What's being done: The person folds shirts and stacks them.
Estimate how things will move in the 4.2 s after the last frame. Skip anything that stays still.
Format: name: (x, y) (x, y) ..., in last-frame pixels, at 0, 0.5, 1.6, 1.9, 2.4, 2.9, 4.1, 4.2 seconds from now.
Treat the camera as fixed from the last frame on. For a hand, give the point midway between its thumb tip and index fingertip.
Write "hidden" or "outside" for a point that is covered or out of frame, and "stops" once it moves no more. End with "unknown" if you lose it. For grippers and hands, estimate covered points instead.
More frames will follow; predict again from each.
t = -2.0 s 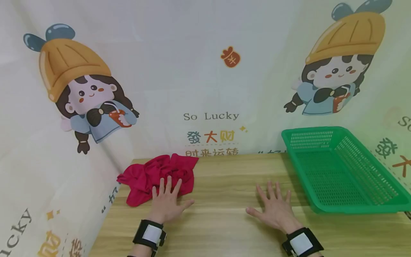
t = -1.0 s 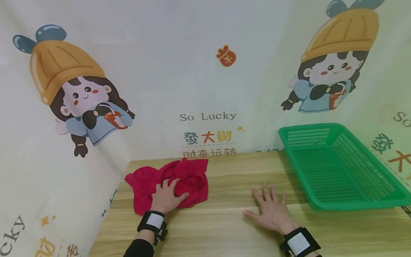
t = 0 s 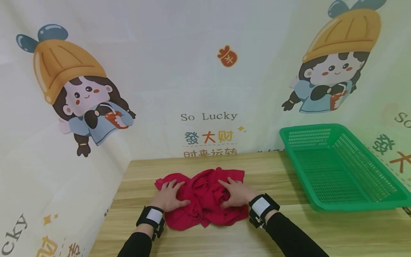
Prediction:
red shirt: (204, 197) (209, 195) (211, 194) (218, 198) (217, 198) (215, 196) (207, 197) (207, 196)
left hand: (184, 188) (180, 190) (145, 164) (155, 155) (194, 202) (179, 207) (185, 189) (185, 189)
right hand: (214, 187) (230, 190) (271, 165) (264, 157) (247, 186) (253, 192) (231, 168) (233, 167)

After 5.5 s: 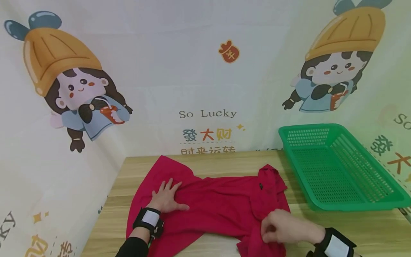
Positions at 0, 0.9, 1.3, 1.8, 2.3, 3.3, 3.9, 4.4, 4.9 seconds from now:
red shirt: (209, 205) (211, 207) (211, 207) (211, 208) (210, 208) (217, 184) (216, 209) (218, 212) (218, 200)
left hand: (181, 189) (174, 191) (170, 191) (170, 213) (164, 232) (133, 168) (157, 163) (179, 207) (180, 200)

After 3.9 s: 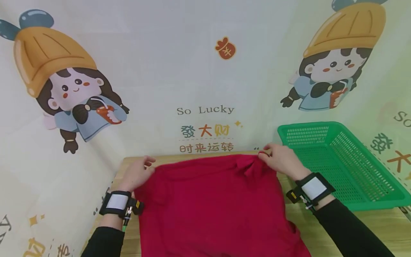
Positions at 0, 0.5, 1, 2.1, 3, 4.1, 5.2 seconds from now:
red shirt: (213, 208) (215, 212) (216, 200) (213, 196) (215, 200) (218, 182) (220, 208)
left hand: (155, 162) (176, 206) (178, 200) (155, 223) (156, 199) (158, 194) (139, 230)
right hand: (254, 153) (247, 198) (245, 194) (263, 214) (253, 191) (248, 193) (285, 245)

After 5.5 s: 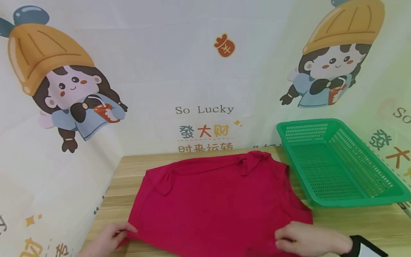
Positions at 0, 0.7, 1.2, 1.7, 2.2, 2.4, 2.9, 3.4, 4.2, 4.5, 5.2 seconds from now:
red shirt: (218, 206) (219, 196) (218, 195) (218, 194) (217, 197) (219, 201) (219, 204) (220, 204) (221, 205) (221, 205) (220, 208)
left hand: (135, 225) (141, 201) (146, 192) (157, 194) (165, 212) (165, 218) (167, 201) (166, 190) (162, 184) (159, 180) (146, 170)

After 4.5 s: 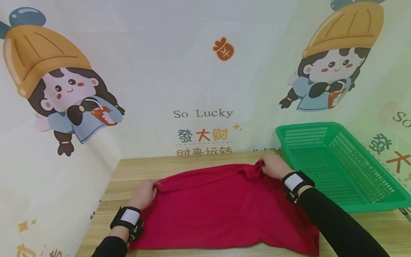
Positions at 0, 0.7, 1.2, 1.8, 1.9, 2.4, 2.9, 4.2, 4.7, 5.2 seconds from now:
red shirt: (220, 208) (219, 212) (217, 215) (216, 216) (216, 216) (216, 213) (217, 214) (225, 203) (218, 199) (224, 202)
left hand: (157, 183) (143, 172) (141, 199) (149, 207) (156, 203) (170, 207) (177, 218) (205, 226) (220, 221) (219, 226)
right hand: (253, 163) (262, 163) (267, 200) (268, 219) (260, 209) (249, 200) (238, 190) (223, 211) (221, 201) (229, 231)

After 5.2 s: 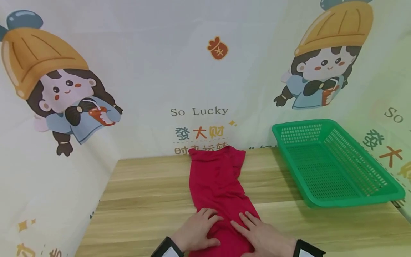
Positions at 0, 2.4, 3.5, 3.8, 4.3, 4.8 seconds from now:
left hand: (216, 223) outside (196, 219) (203, 229) (208, 246) (208, 246)
right hand: (226, 227) outside (238, 219) (235, 236) (233, 250) (233, 243)

